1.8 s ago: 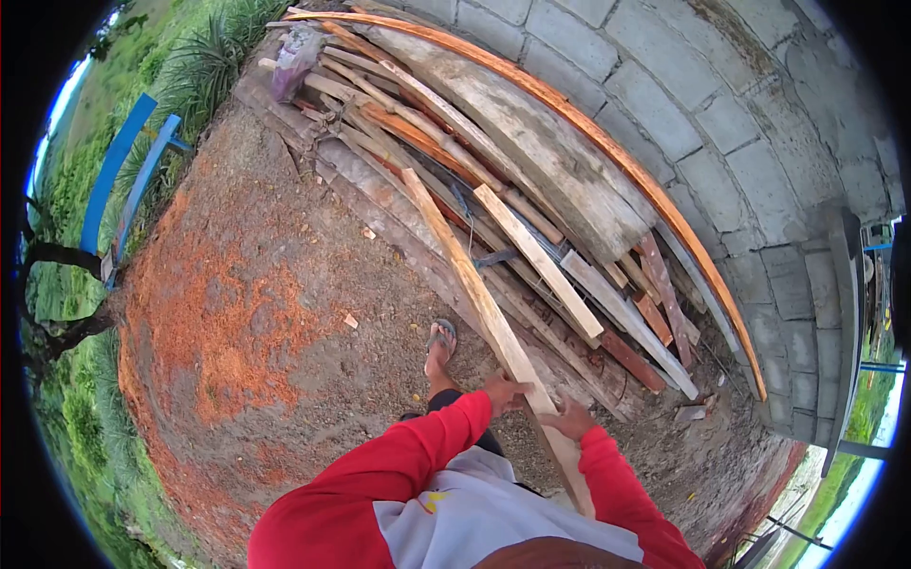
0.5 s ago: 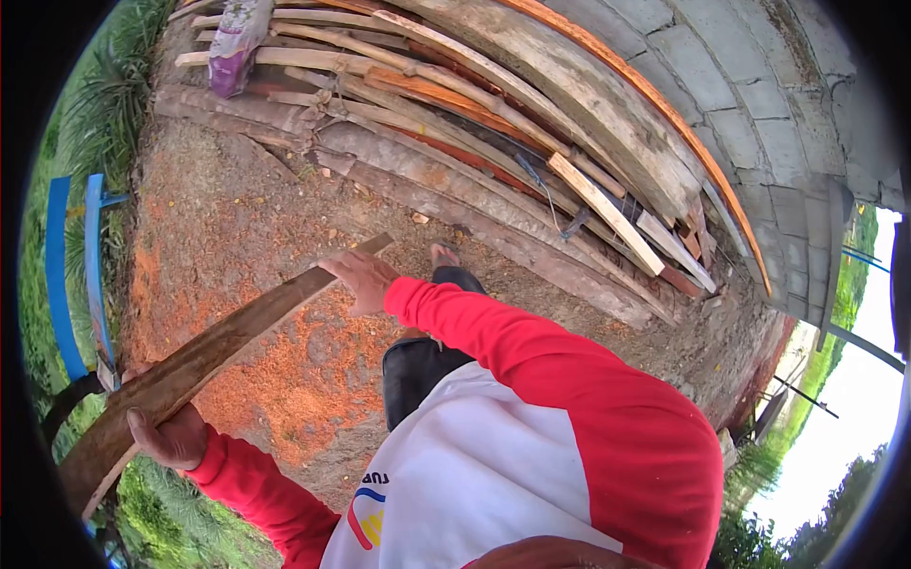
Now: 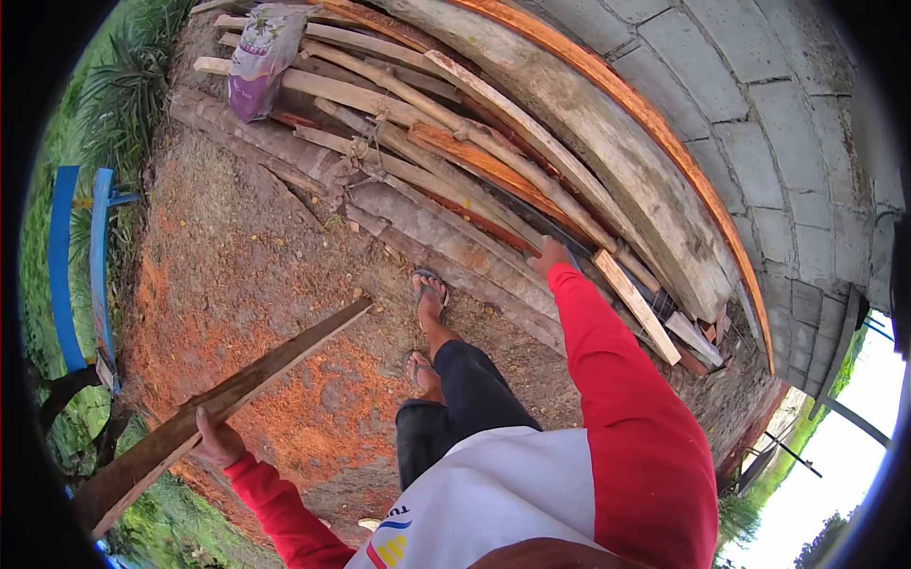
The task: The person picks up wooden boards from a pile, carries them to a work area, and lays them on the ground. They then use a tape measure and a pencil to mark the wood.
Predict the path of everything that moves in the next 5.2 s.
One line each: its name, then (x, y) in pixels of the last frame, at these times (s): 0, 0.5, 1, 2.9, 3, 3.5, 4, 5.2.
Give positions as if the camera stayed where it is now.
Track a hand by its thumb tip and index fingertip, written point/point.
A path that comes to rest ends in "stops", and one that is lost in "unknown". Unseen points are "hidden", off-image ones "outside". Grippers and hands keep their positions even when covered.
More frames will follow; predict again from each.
wide wooden plank: (228, 398) (247, 372) (220, 362) (167, 450) (172, 455) outside outside (728, 521)
pale wooden plank: (548, 147) (535, 136) (480, 212) (629, 373) (652, 415) (678, 493) (675, 540) (702, 515)
left hand: (206, 408)/(185, 407) (163, 430)/(166, 411) (172, 398)/(175, 390) (247, 456)/(233, 439) (283, 489)/(266, 474) outside (639, 558)/(666, 543) (687, 375)/(683, 354)
right hand: (531, 261)/(545, 237) (528, 147)/(541, 123) (509, 205)/(509, 187) unknown

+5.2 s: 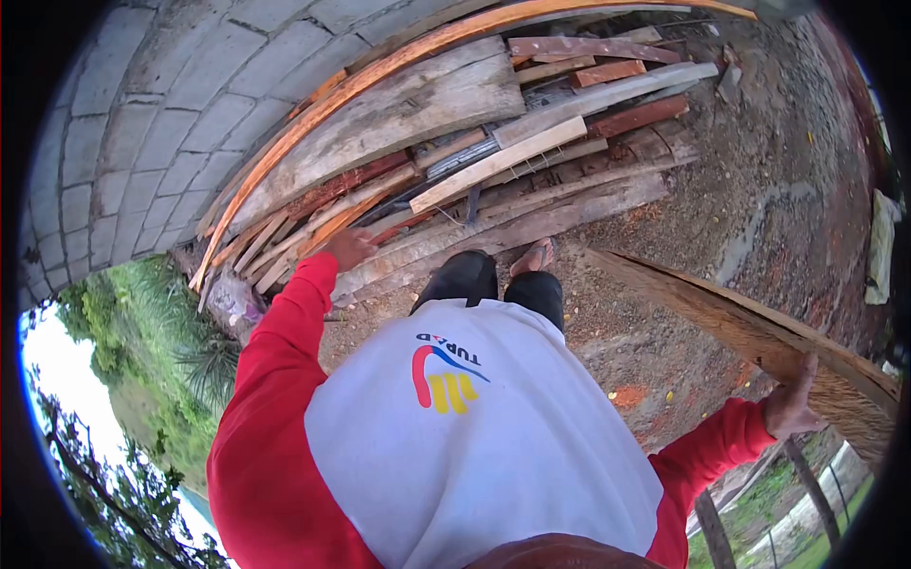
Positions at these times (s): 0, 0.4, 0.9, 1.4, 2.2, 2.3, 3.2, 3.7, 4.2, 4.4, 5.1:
wide wooden plank: (754, 339) (776, 293) (746, 257) (665, 270) (650, 313) (661, 317) (720, 394) (671, 348) (700, 388) (709, 385) (785, 445)
pale wooden plank: (762, 319) (780, 277) (747, 242) (673, 262) (659, 305) (671, 310) (729, 385) (682, 344) (710, 378) (719, 377) (794, 436)
long narrow wooden board: hidden hidden (361, 55) (366, 68) (368, 50) (355, 35) (591, 66) (494, 92) (506, 101) (539, 108) (741, 219)
left hand: (372, 254)/(367, 241) (320, 301)/(316, 298) (329, 105)/(326, 103) (358, 79)/(359, 68) (345, 73)/(350, 59) (328, 64)/(333, 47) (542, 80)/(555, 50) (515, 106)/(524, 74) (405, 120)/(415, 102) (424, 129)/(442, 105) (591, 231)/(603, 208)
right hand: (814, 355)/(844, 372) (836, 313)/(852, 316) (860, 274)/(858, 278) (848, 297)/(855, 329) (830, 354)/(830, 396) (823, 383)/(819, 419) (774, 465)/(770, 486) (769, 486)/(770, 486) (769, 493)/(772, 490) (766, 470)/(771, 475) (786, 437)/(796, 459)

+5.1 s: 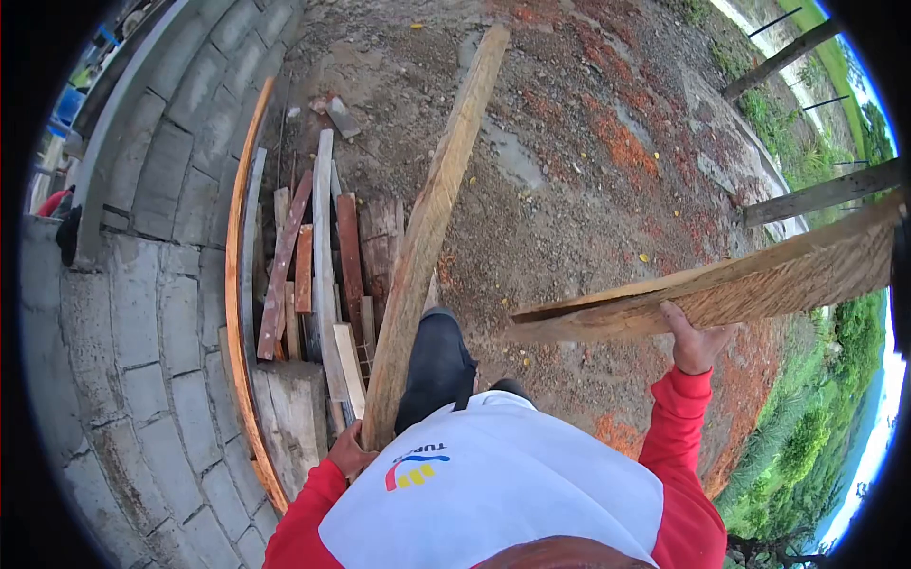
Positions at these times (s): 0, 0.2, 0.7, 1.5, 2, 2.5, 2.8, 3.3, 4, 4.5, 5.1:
wide wooden plank: (683, 304) (702, 187) outside outside outside outside hidden hidden hidden hidden hidden
pale wooden plank: (680, 282) (713, 192) outside outside outside outside hidden hidden hidden hidden hidden
long narrow wooden board: (416, 270) (423, 227) (412, 117) (370, 17) outside outside outside outside outside outside (157, 22)
left hand: (384, 453)/(375, 425) (382, 401)/(379, 378) (369, 155)/(369, 166) outside outside outside outside outside outside outside outside
right hand: (671, 304)/(717, 276) (675, 188)/(729, 166) outside outside outside outside unknown

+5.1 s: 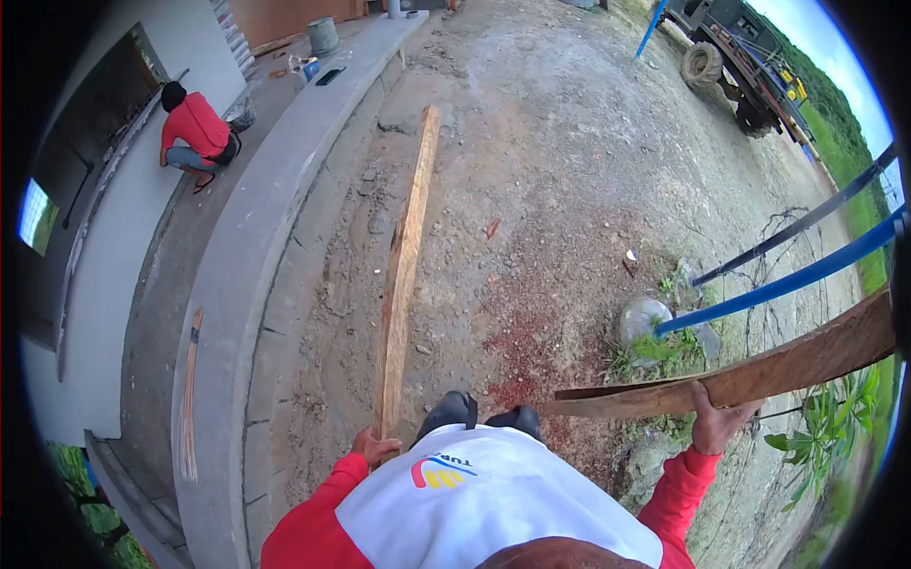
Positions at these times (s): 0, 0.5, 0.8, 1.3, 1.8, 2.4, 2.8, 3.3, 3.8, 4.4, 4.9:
wide wooden plank: (719, 388) (712, 127) (685, 67) (653, 7) outside outside outside outside outside outside hidden
pale wooden plank: (715, 377) (706, 121) (681, 65) (654, 7) outside outside outside outside outside outside hidden
long narrow wooden board: (404, 277) (425, 178) (456, 141) (479, 93) (508, 68) (507, 40) (509, 30) (504, 31) (504, 31) (504, 31) hidden
left hand: (399, 444)/(385, 434) (473, 237)/(450, 238) (510, 159)/(489, 160) (524, 68)/(508, 70) (547, 37)/(532, 37) (527, 6)/(518, 5) outside outside outside outside outside
right hand: (704, 386)/(765, 375) (691, 139)/(721, 129) (673, 81)/(697, 77) (643, 19)/(664, 15) outside outside outside outside outside outside outside

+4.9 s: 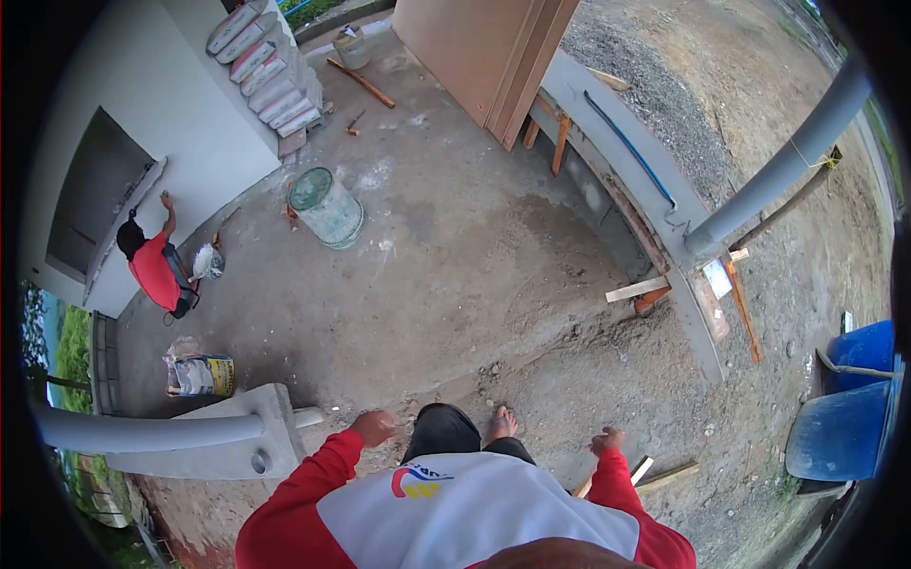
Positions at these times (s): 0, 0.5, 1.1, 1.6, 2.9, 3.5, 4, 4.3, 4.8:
black and orange tape measure: hidden hidden hidden hidden (224, 18) (233, 8) (249, 3) (257, 0) (261, 22)
left hand: (394, 430)/(390, 424) (348, 283)/(345, 289) (343, 150)/(340, 153) (346, 97)/(344, 103) (225, 12)/(217, 16) (233, 6)/(227, 8) outside (259, 0)/(255, 0) (264, 19)/(259, 23)
right hand: (592, 440)/(601, 433) (532, 245)/(540, 243) (499, 136)/(500, 139) (447, 59)/(452, 60) (391, 13)/(394, 15) (327, 19)/(329, 20) (282, 24)/(281, 26) (263, 7)/(261, 10) (261, 20)/(262, 21)

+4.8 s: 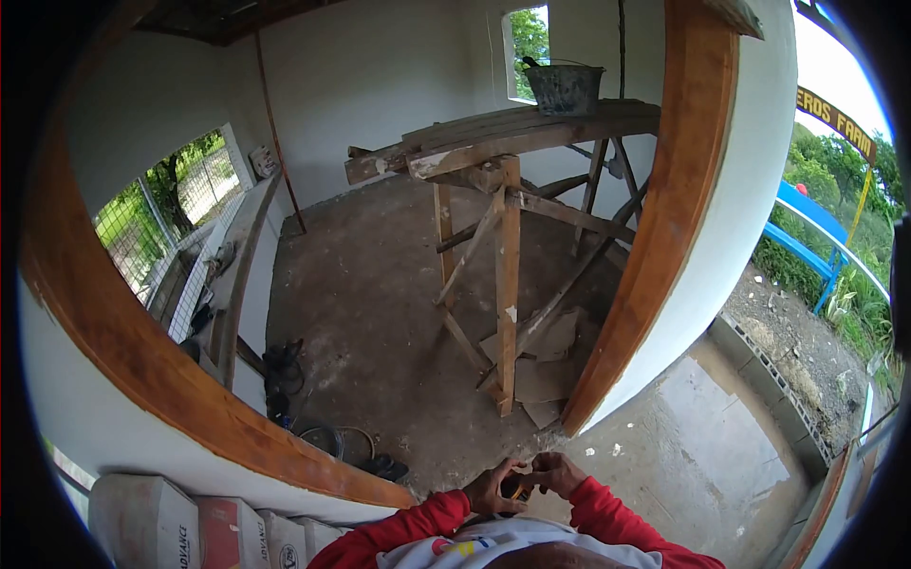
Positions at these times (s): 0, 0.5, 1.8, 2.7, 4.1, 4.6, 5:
black and orange tape measure: (514, 486) (437, 418) (297, 315) (313, 242) (306, 127) (403, 134) (437, 122)
left hand: (520, 505)/(523, 465) (442, 457)/(442, 443) (293, 304)/(294, 307) (317, 237)/(322, 240) (303, 131)/(309, 127) (392, 124)/(395, 126) (421, 90)/(422, 93)
right hand: (531, 474)/(537, 472) (559, 286)/(560, 290) (381, 290)/(383, 289) (326, 226)/(328, 229) (360, 177)/(367, 177) (398, 163)/(399, 164) (421, 181)/(422, 184)

